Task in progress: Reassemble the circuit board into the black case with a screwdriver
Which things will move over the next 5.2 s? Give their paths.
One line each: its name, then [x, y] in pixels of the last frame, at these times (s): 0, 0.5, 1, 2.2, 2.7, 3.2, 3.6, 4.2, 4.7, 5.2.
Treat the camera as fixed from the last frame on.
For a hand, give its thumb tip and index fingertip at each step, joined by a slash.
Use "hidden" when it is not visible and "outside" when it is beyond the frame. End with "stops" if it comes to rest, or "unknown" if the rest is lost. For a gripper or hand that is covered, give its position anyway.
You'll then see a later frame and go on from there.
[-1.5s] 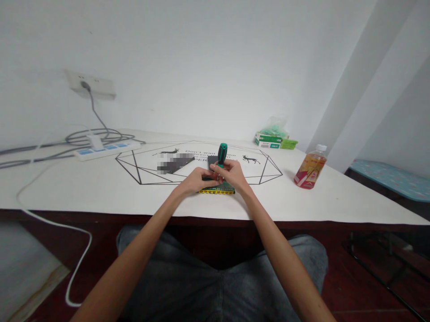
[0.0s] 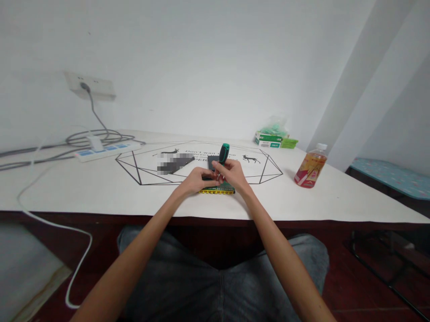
green-handled screwdriver: [222, 159] [231, 157] [238, 155] [220, 158] [222, 159] [221, 158] [221, 158] [216, 159] stops
left hand: [220, 184]/[220, 184] [218, 184]/[217, 183] [213, 170]/[214, 170] [212, 182]/[215, 181] [214, 182]/[217, 182] [214, 182]/[216, 183] [214, 182]/[216, 183] [211, 181]/[215, 180] [215, 181]/[216, 181] [214, 179]/[215, 179]
right hand: [212, 162]/[216, 171] [222, 153]/[222, 163] [231, 149]/[230, 160] [211, 159]/[217, 173] [213, 158]/[219, 173] [213, 158]/[219, 173] [212, 159]/[219, 173] [208, 162]/[214, 170] [210, 166]/[210, 170] [209, 163]/[214, 171]

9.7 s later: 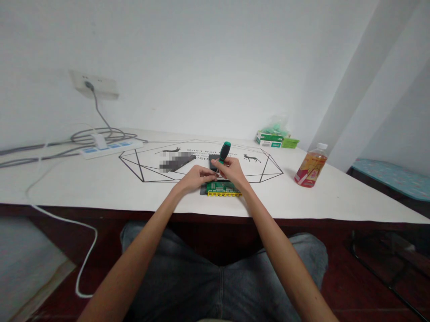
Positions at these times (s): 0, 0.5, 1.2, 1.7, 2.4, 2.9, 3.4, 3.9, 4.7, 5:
green-handled screwdriver: [223, 157] [223, 157] [223, 157] [224, 158] [233, 157] [233, 157] [261, 155] [248, 172] stops
green circuit board with yellow ports: [224, 189] [223, 188] [224, 189] [223, 189] [224, 188] [224, 188] [224, 188] [223, 185] [222, 186] [224, 178]
left hand: [216, 179]/[218, 179] [217, 180]/[217, 180] [217, 179]/[218, 180] [217, 180]/[216, 179] [214, 175]/[213, 174] [213, 172]/[213, 173] [212, 172]/[214, 173] [220, 193]/[221, 180] [216, 193]/[205, 186] [213, 184]/[209, 175]
right hand: [211, 160]/[216, 168] [211, 160]/[216, 168] [213, 159]/[216, 167] [213, 158]/[217, 166] [225, 149]/[224, 161] [225, 149]/[225, 161] [252, 153]/[255, 167] [245, 172]/[255, 179] [229, 195]/[242, 190] [231, 187]/[241, 178]

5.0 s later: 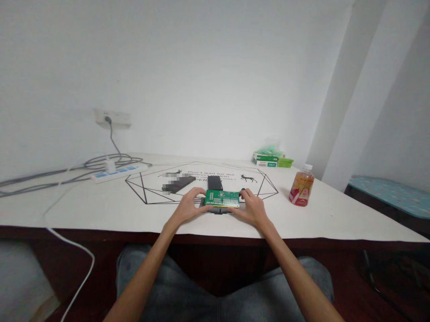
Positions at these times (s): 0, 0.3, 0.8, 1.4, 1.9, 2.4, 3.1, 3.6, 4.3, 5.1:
left hand: [211, 205]/[208, 196] [209, 204]/[208, 195] [211, 201]/[211, 197] [206, 192]/[205, 196] [212, 203]/[207, 186] [210, 201]/[206, 184] [211, 198]/[209, 198] [211, 197]/[204, 209] [213, 201]/[211, 191] [214, 212]/[214, 199]
right hand: [228, 207]/[239, 199] [230, 204]/[238, 194] [233, 197]/[240, 197] [233, 199]/[237, 202] [234, 199]/[238, 203] [233, 199]/[237, 204] [230, 202]/[243, 208] [231, 203]/[239, 200] [229, 206]/[233, 193] [230, 211]/[234, 206]

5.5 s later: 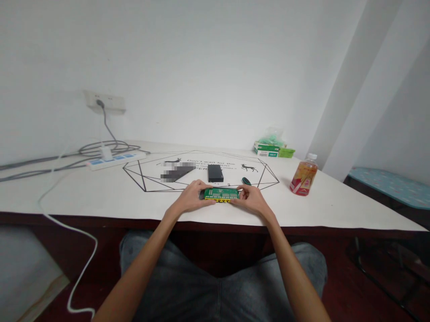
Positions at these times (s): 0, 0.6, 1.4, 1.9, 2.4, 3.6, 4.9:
green-handled screwdriver: [245, 181] [245, 181] [246, 180] [249, 175] [261, 170] [235, 174] [227, 177]
left hand: [215, 202]/[215, 189] [215, 202]/[215, 190] [215, 202]/[215, 190] [215, 201]/[215, 191] [214, 200]/[215, 190] [217, 197]/[216, 187] [203, 187]/[204, 188]
right hand: [231, 200]/[235, 194] [230, 202]/[234, 195] [243, 184]/[249, 183] [247, 177]/[251, 179] [264, 165]/[267, 164] [236, 171]/[242, 169] [231, 172]/[239, 172]

